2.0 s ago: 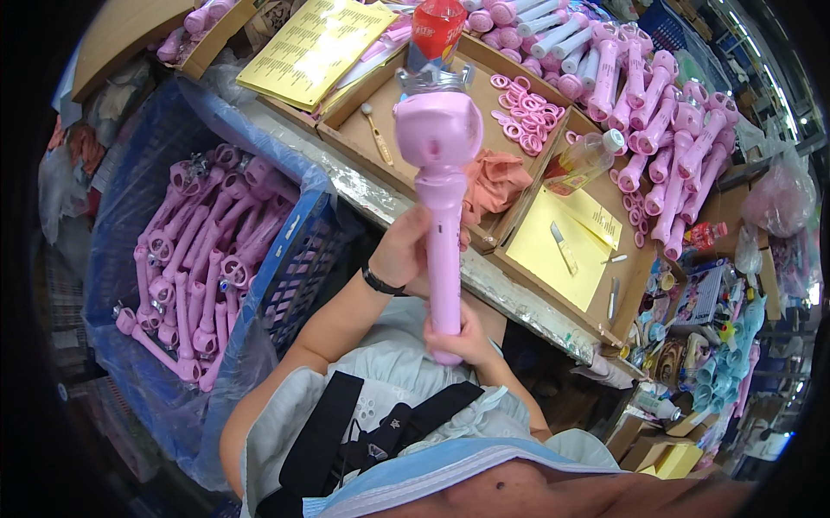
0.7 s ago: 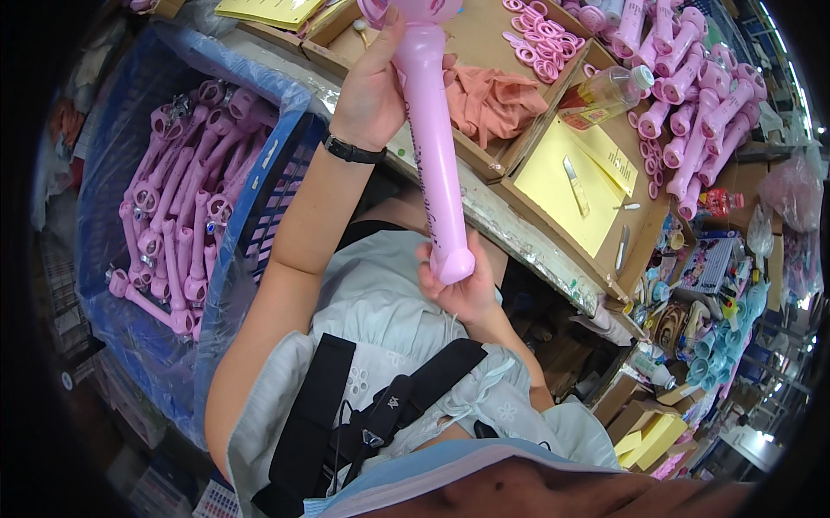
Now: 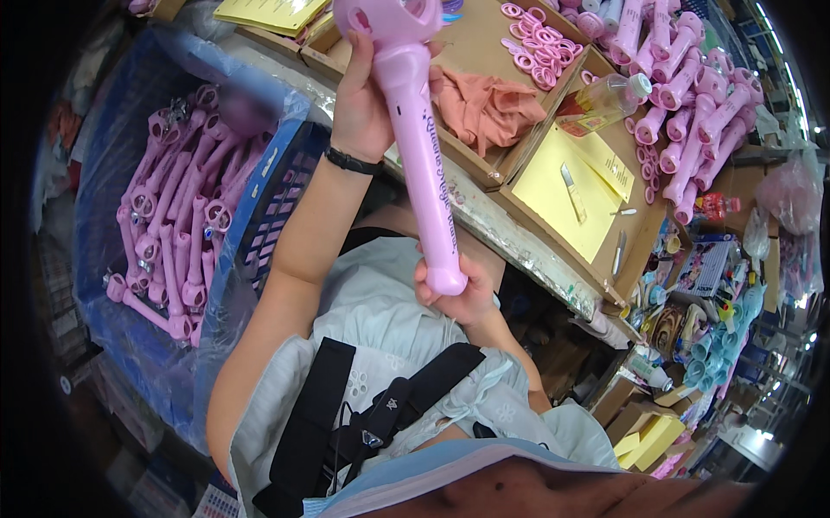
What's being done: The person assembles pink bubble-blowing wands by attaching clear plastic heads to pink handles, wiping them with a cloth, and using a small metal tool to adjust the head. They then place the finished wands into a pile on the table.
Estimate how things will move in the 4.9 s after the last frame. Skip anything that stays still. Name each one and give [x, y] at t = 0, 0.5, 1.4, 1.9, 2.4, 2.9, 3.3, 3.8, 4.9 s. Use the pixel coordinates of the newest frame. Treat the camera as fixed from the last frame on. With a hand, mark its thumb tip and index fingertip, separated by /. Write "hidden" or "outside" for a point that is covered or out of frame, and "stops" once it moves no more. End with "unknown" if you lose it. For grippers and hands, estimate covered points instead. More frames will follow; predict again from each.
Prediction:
pink bubble wand with silver crown: [410, 110] [352, 122] [388, 144] [397, 146] [417, 152] [403, 129] [418, 133] [393, 133] [432, 145]
small white-handled screwdriver: [624, 212] [624, 212] [559, 193] [435, 237] [530, 74] hidden hidden hidden hidden
left hand: [346, 35]/[410, 26] [266, 72]/[363, 36] [343, 94]/[408, 96] [412, 156]/[418, 131] [428, 185]/[442, 139] [335, 110]/[422, 104] [423, 153]/[447, 137] [302, 89]/[407, 64] [421, 216]/[412, 89]
right hand: [473, 255]/[423, 248] [423, 253]/[396, 262] [553, 209]/[562, 201] [408, 260]/[415, 223] [504, 82]/[511, 49] [378, 273]/[379, 231] [384, 270]/[388, 241] [386, 273]/[386, 243] [469, 188]/[451, 198]

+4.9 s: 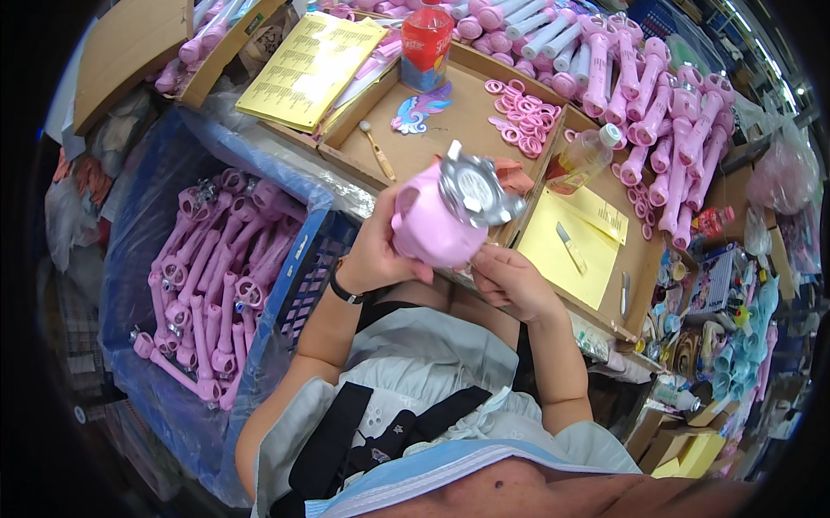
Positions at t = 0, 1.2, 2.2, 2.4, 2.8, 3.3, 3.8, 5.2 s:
pink bubble wand with silver crown: [434, 227] [403, 237] [419, 218] [419, 216] [401, 218] [429, 225] [427, 215] [437, 234]
small white-handled screwdriver: hidden hidden hidden hidden [464, 266] [501, 145] [467, 222] [423, 264]
left hand: [431, 285]/[414, 181] [423, 257]/[407, 221] [433, 242]/[439, 216] [420, 226]/[442, 213] [335, 164]/[421, 158] [389, 166]/[464, 182] [386, 167]/[425, 161] [422, 185]/[386, 146]
right hand: [470, 258]/[457, 269] [455, 260]/[449, 241] [408, 323]/[422, 294] [409, 326]/[420, 299] [438, 299]/[451, 261] [452, 194]/[477, 145] [421, 275]/[454, 216] [434, 315]/[424, 276]

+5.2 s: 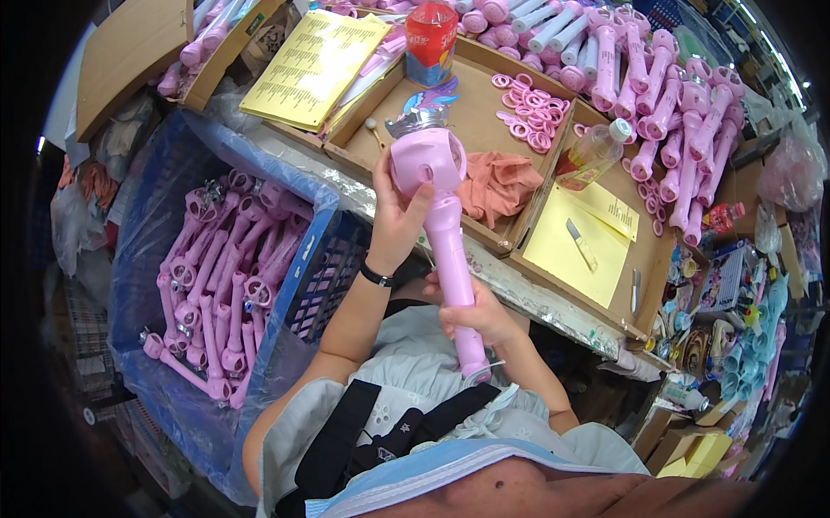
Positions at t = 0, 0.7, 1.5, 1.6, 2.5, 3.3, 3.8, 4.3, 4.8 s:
pink bubble wand with silver crown: [445, 233] [419, 223] [417, 217] [417, 216] [415, 234] [404, 218] [413, 210] [419, 212] [402, 221]
small white-handled screwdriver: [432, 263] [485, 229] [462, 208] [462, 209] [461, 228] [466, 257] [475, 252] [483, 247] [491, 242]
left hand: [429, 183]/[392, 144] [344, 170]/[419, 150] [353, 173]/[431, 167] [357, 182]/[432, 170] [359, 204]/[431, 197] [416, 228]/[424, 197] [408, 215]/[438, 194] [417, 221]/[443, 204] [350, 189]/[416, 173]
right hand: [443, 315]/[433, 275] [463, 270]/[476, 230] [479, 226]/[483, 211] [481, 228]/[482, 212] [471, 240]/[467, 234] [448, 299]/[459, 266] [423, 320]/[433, 289] [424, 322]/[434, 290] [496, 267]/[494, 248]

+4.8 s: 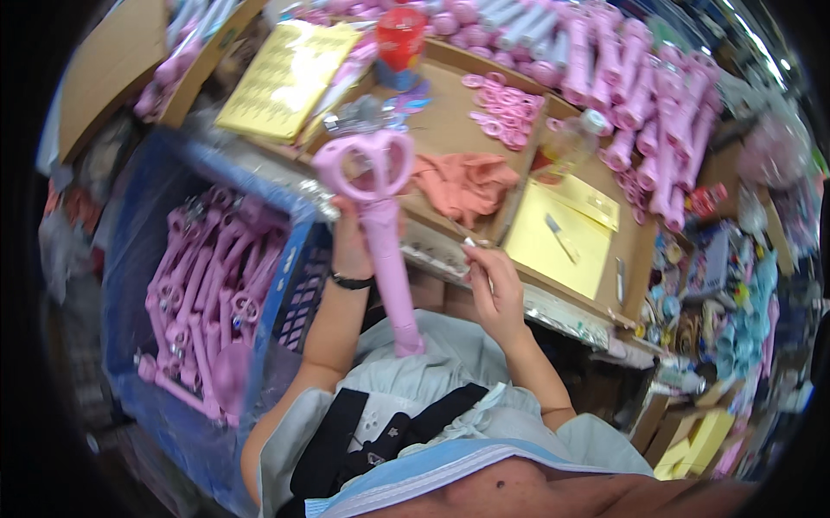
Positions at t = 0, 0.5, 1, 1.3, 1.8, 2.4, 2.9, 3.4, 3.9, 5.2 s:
pink bubble wand with silver crown: [380, 227] [383, 221] [405, 254] [412, 269] [413, 272] [414, 271] stops
small white-handled screwdriver: [468, 242] [558, 256] [616, 264] stops
small knife with cream handle: [562, 238] [562, 238] [567, 206] [471, 200] [475, 183] [469, 200] [473, 194] [473, 184] [480, 186] [481, 202]
left hand: [326, 199]/[391, 179] [379, 196]/[382, 161] [423, 206]/[414, 169] [432, 212]/[428, 180] [433, 213]/[428, 183] [435, 216]/[429, 184] [434, 215]/[429, 182] [436, 216]/[431, 182] [440, 219]/[433, 185] [442, 224]/[433, 187]
right hand: [476, 267]/[474, 248] [585, 248]/[598, 236] [571, 223]/[577, 212] [480, 214]/[483, 204] [483, 202]/[488, 193] [481, 210]/[483, 205] [486, 207]/[488, 199] [487, 199]/[493, 192] [486, 205]/[491, 198] [492, 209]/[498, 203]

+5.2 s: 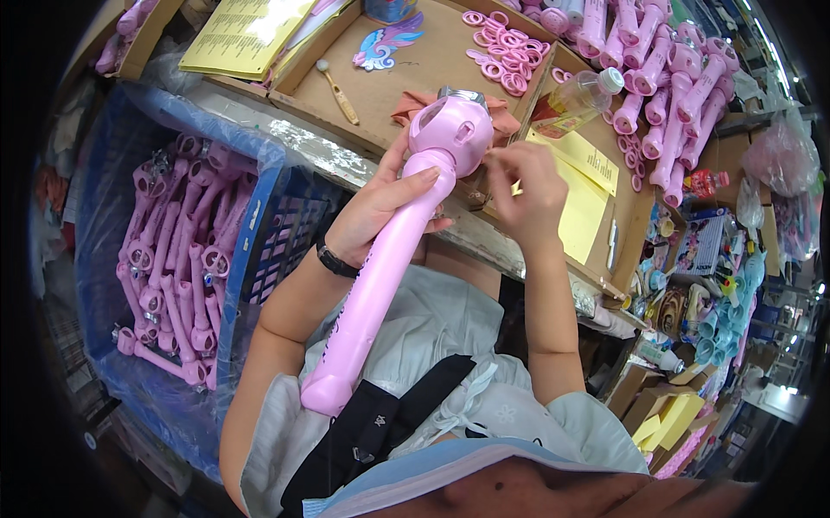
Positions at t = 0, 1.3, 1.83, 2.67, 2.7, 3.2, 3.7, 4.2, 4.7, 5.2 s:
pink bubble wand with silver crown: [403, 231] [396, 231] [396, 229] [391, 228] [391, 228] [388, 226] [382, 219] [351, 192] [330, 187] [334, 202]
small knife with cream handle: [490, 155] [473, 166] [481, 159] [481, 161] [472, 164] [469, 165] [494, 84] [522, 208] stops
left hand: [433, 174]/[423, 129] [422, 175]/[414, 131] [422, 175]/[414, 131] [413, 173]/[411, 133] [413, 173]/[411, 133] [406, 174]/[408, 135] [402, 171]/[406, 134] [336, 180]/[379, 151] [295, 205]/[328, 142] [284, 199]/[327, 151]
right hand: [491, 159]/[500, 154] [486, 167]/[492, 159] [489, 162]/[497, 157] [486, 164]/[495, 159] [483, 165]/[491, 161] [472, 170]/[481, 165] [513, 82]/[484, 78] [583, 165]/[587, 157] [587, 165]/[595, 146] [590, 163]/[600, 143]

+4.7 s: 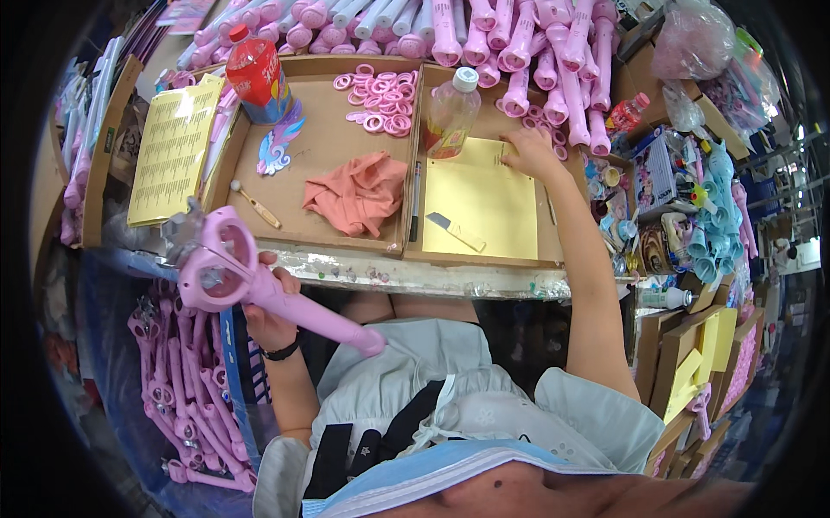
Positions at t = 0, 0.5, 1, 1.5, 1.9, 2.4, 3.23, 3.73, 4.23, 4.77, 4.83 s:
pink bubble wand with silver crown: [270, 291] [281, 301] [286, 300] [306, 287] stops
small knife with cream handle: [456, 232] [456, 232] [497, 213] [571, 313] [585, 335] [559, 334] [485, 216] stops
left hand: [247, 317]/[256, 254] [240, 314]/[260, 261] [247, 315]/[263, 260] [262, 289]/[282, 241] [264, 289]/[283, 241] [265, 296]/[288, 245] [262, 303]/[280, 255] [265, 299]/[282, 252] unknown
right hand: [506, 161]/[506, 138] [504, 159]/[505, 136] [491, 223]/[498, 218] [581, 305]/[572, 309] [578, 336]/[588, 328] [555, 338]/[564, 324] [510, 155]/[511, 143] [507, 158]/[506, 144] [509, 161]/[511, 152] [518, 147]/[512, 142] [519, 143]/[514, 141]

